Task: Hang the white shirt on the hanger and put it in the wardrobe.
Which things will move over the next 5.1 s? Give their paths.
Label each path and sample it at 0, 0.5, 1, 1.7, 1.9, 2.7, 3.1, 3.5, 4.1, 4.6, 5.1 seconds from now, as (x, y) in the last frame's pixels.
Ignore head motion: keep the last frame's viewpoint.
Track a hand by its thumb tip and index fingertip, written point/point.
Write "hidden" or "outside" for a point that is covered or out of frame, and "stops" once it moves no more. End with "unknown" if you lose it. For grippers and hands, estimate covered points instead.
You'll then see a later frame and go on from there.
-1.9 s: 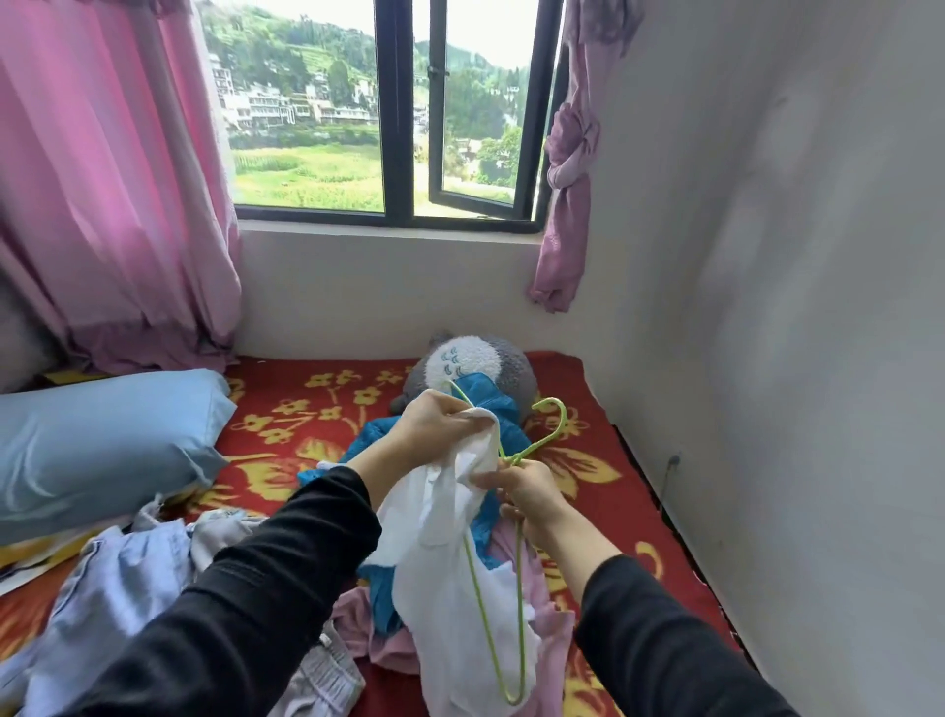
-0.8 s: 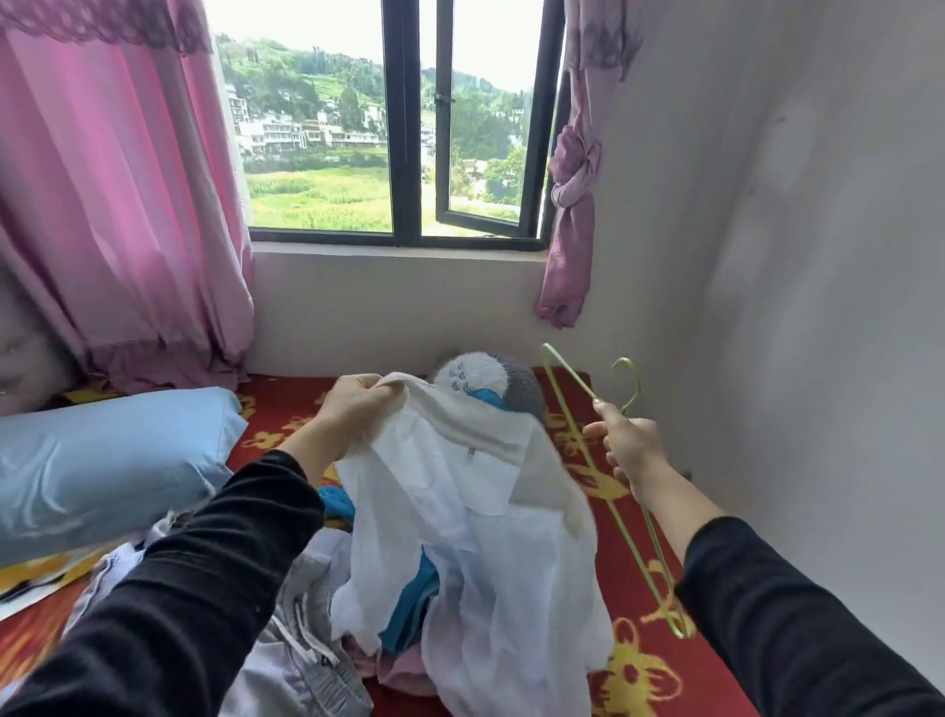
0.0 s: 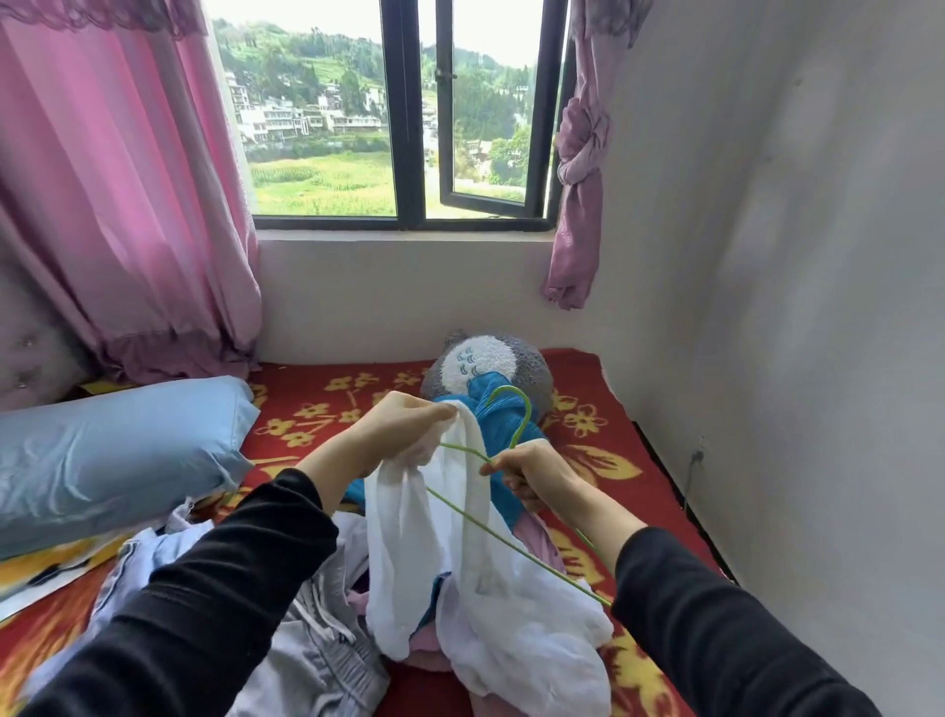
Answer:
white shirt: (465, 569) (464, 579) (473, 582) (465, 568) (462, 558) (426, 541) (418, 521) (399, 506) (345, 579) outside hidden
green wire hanger: (499, 495) (478, 504) (469, 530) (463, 516) (430, 493) (420, 450) (425, 431) (383, 384) (289, 441) outside hidden
left hand: (455, 411)/(447, 437) (417, 444)/(434, 448) (409, 441)/(427, 439) (392, 460)/(406, 467) (374, 443)/(384, 453) (369, 429)/(384, 435) (309, 398)/(327, 406) (337, 433)/(283, 369) (68, 425)/(82, 465) unknown
right hand: (492, 470)/(486, 479) (489, 485)/(458, 497) (476, 459)/(476, 473) (550, 462)/(554, 477) (579, 459)/(576, 480) (475, 422)/(458, 425) (481, 390)/(506, 413) (430, 366)/(458, 396) (365, 407)/(381, 436) outside unknown

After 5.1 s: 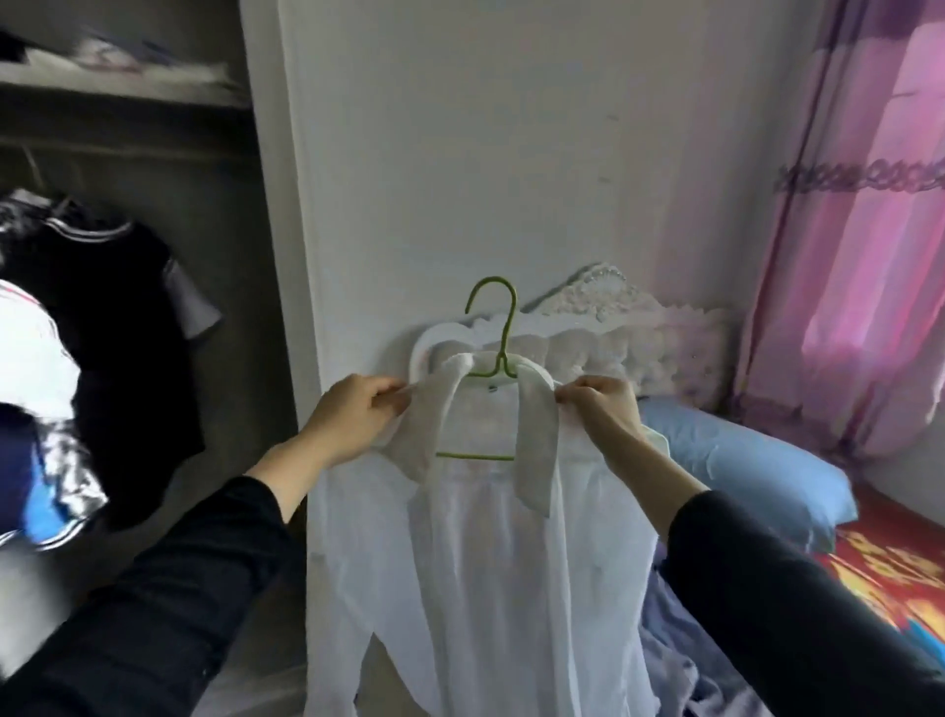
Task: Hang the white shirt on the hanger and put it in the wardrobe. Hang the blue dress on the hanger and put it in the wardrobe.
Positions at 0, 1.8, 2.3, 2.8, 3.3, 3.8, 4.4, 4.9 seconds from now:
white shirt: (487, 547) (194, 292) (172, 284) (143, 278) (149, 294) stops
green wire hanger: (495, 414) (164, 197) (141, 202) (126, 213) (134, 235) (134, 235) (134, 235) hidden
green wire hanger: hidden (210, 199) (210, 199) (210, 199) (229, 216) (188, 215) (161, 238) (279, 377)
left hand: (410, 395)/(413, 400) (101, 181)/(99, 160) (79, 165)/(79, 134) (121, 156)/(121, 131) (150, 168)/(150, 144) (157, 169)/(151, 142) (176, 200)/(171, 170) (292, 320)/(305, 298)
right hand: (548, 394)/(554, 406) (169, 178)/(159, 179) (130, 186)/(139, 191) (180, 193)/(187, 194) (269, 205)/(273, 199) (221, 190)/(224, 198) (209, 224)/(202, 230) (321, 354)/(317, 356)

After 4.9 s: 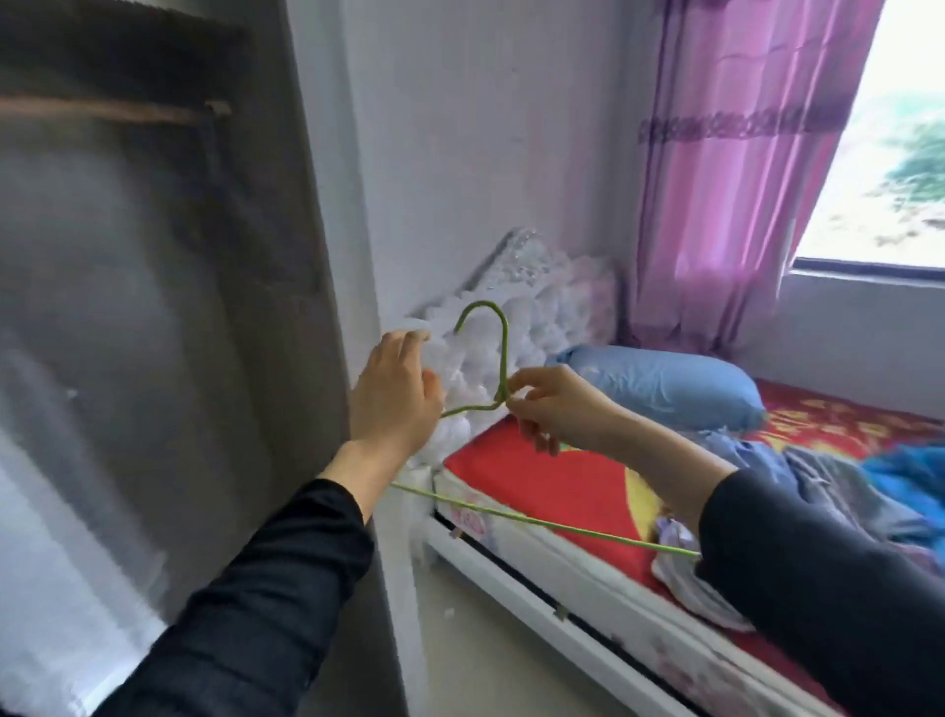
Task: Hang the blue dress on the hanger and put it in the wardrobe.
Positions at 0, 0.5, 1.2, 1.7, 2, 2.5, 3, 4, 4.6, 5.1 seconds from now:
green wire hanger: (517, 458) (897, 548) outside outside outside outside outside outside outside outside
blue dress: (908, 488) (908, 488) (908, 488) (908, 488) (908, 488) outside outside outside outside outside
left hand: (425, 365)/(421, 327) (754, 492)/(747, 468) outside outside outside outside outside outside outside outside
right hand: (512, 403)/(502, 408) (883, 519)/(897, 538) outside outside outside outside outside outside outside outside

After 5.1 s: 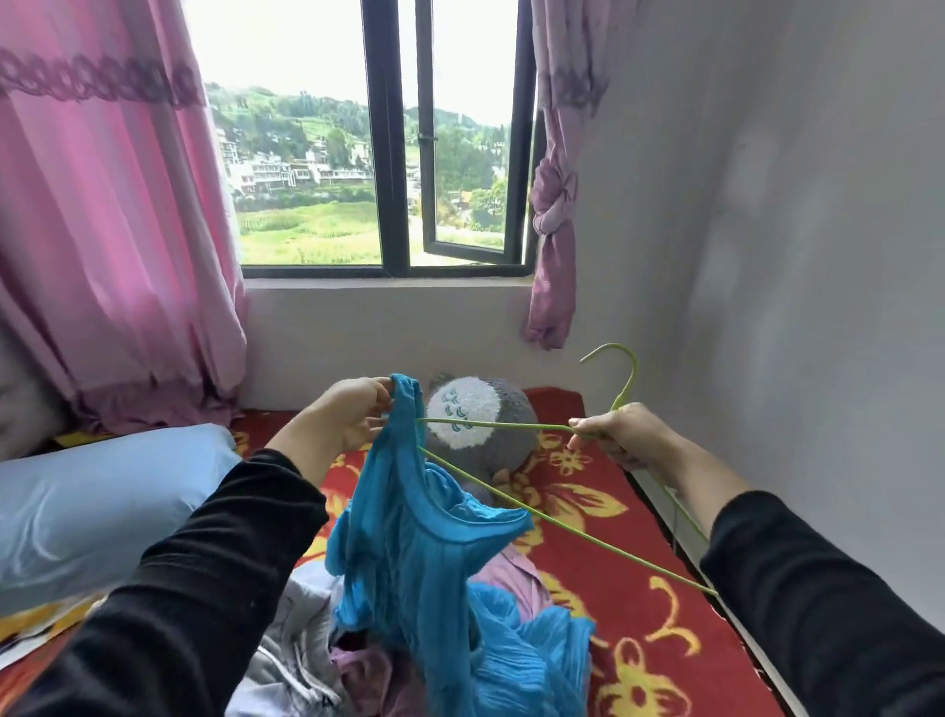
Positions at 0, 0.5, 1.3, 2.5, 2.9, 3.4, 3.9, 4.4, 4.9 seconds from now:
green wire hanger: (576, 473) (534, 467) (495, 478) (395, 455) (415, 459) (395, 478) (421, 401) (337, 248) (52, 256)
blue dress: (436, 569) (456, 587) (453, 607) (445, 593) (458, 599) (451, 601) (469, 543) (407, 450) (269, 547)
left hand: (385, 410)/(411, 390) (413, 420)/(413, 394) (473, 427)/(456, 443) (383, 416)/(376, 434) (395, 432)/(385, 456) (395, 451)/(385, 469) (402, 370)/(397, 395) (299, 192)/(296, 218) outside
right hand: (570, 421)/(570, 448) (512, 410)/(510, 431) (517, 418)/(503, 419) (565, 546)/(563, 530) (587, 507)/(584, 495) (584, 498)/(586, 498) (546, 365)/(537, 362) (441, 206)/(437, 225) (245, 144)/(229, 174)

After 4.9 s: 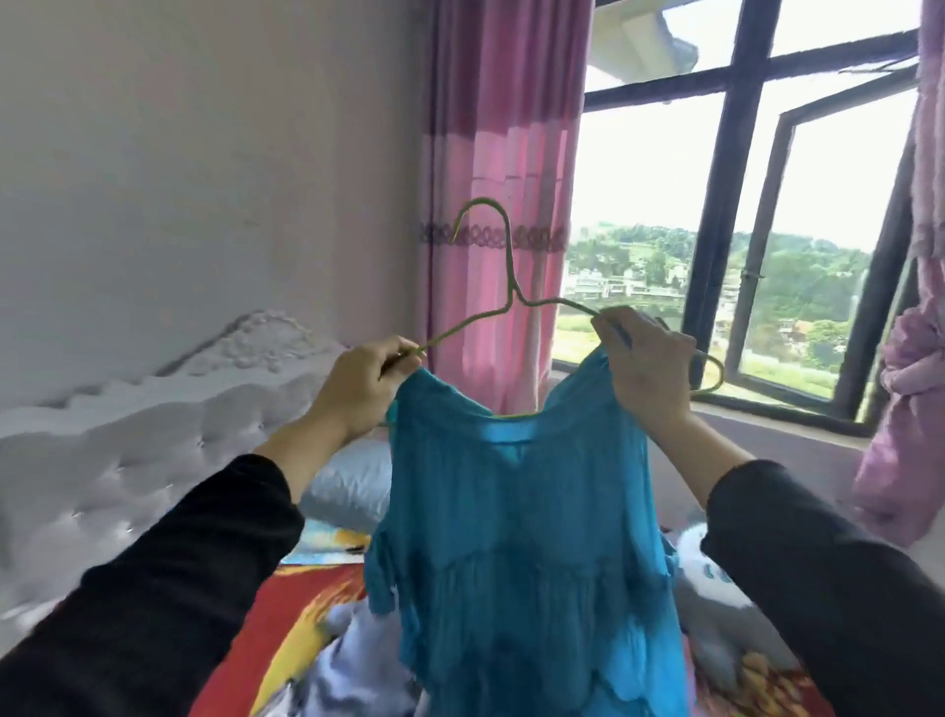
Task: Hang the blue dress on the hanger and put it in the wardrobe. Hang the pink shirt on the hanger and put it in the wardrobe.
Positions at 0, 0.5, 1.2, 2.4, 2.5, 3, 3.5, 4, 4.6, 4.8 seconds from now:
green wire hanger: (517, 355) outside outside outside outside outside outside outside stops
blue dress: (524, 554) (98, 674) outside outside outside outside outside outside stops
left hand: (416, 359)/(424, 364) outside outside outside outside outside outside outside outside outside
right hand: (605, 317)/(591, 328) (159, 309)/(166, 330) outside outside outside outside outside outside outside outside

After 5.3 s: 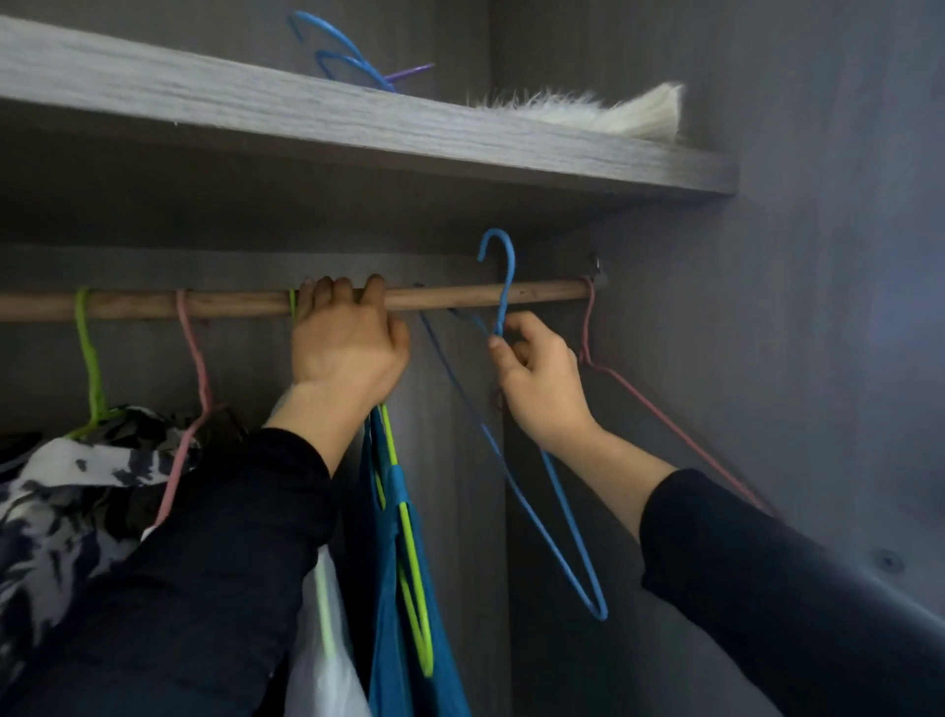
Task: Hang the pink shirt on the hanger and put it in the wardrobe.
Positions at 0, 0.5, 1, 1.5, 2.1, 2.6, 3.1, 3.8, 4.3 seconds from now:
blue wire hanger: (520, 436) outside hidden hidden hidden hidden hidden hidden hidden
left hand: (390, 313)/(370, 278) (634, 448)/(618, 396) outside unknown
right hand: (497, 337)/(494, 333) (838, 596)/(852, 617) unknown

